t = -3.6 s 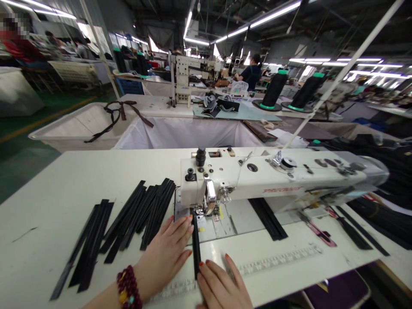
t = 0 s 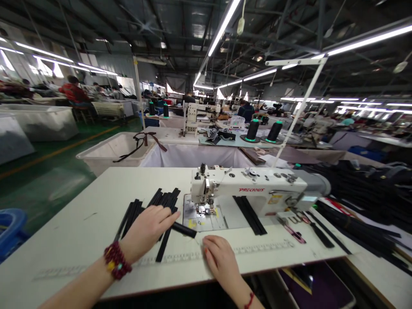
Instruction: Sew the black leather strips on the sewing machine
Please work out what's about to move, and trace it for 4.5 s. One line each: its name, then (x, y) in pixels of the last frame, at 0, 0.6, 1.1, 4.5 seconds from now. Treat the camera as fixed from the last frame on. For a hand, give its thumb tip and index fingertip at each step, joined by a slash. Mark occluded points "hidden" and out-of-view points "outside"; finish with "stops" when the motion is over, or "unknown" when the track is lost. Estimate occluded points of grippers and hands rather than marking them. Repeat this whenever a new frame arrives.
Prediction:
black leather strip: (180, 228) (214, 306) outside (206, 268)
left hand: (164, 220)/(179, 216) outside/(206, 285) outside/(221, 303) (190, 305)/(201, 279)
right hand: (211, 249)/(202, 245) (253, 301)/outside outside (194, 289)/(193, 282)

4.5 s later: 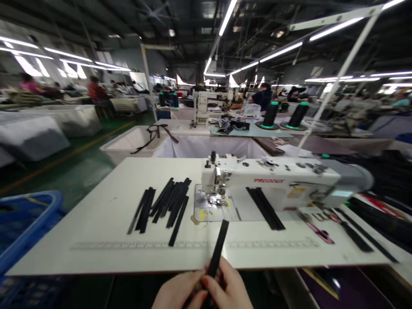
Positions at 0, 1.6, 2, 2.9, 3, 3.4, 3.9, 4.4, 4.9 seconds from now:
black leather strip: hidden (255, 205) (246, 208) (211, 231) (208, 226) (208, 217) (208, 216) (209, 221) (210, 214)
right hand: (204, 274)/(203, 267) (259, 217)/(256, 208) (254, 221)/(250, 222) unknown

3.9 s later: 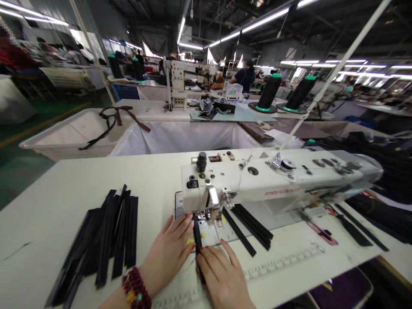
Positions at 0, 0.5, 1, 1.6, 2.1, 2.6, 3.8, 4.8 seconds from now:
black leather strip: (198, 244) (200, 251) (199, 239) (196, 224) (196, 220) hidden (167, 212) (198, 247)
left hand: (192, 242)/(196, 224) (194, 258)/(198, 236) (192, 243)/(195, 225) (192, 235)/(193, 225) (193, 235)/(192, 229) (195, 235)/(194, 223) (166, 206)/(159, 215) (189, 246)/(197, 229)
right hand: (207, 268)/(195, 258) (203, 298)/(201, 279) (200, 272)/(200, 261) (202, 239)/(198, 236) (200, 227)/(196, 225) (220, 273)/(209, 266) (221, 275)/(210, 265) (202, 279)/(195, 267)

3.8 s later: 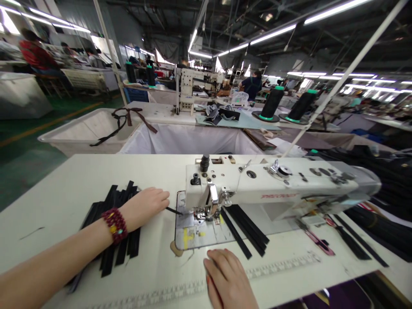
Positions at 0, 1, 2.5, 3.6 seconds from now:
black leather strip: (169, 209) (196, 245) (198, 242) (195, 220)
left hand: (168, 203)/(161, 211) (188, 244)/(196, 228) (190, 237)/(195, 223) (190, 231)/(196, 222)
right hand: (216, 273)/(206, 263) (198, 273)/(192, 263) (194, 287)/(196, 269) (193, 235)/(191, 226)

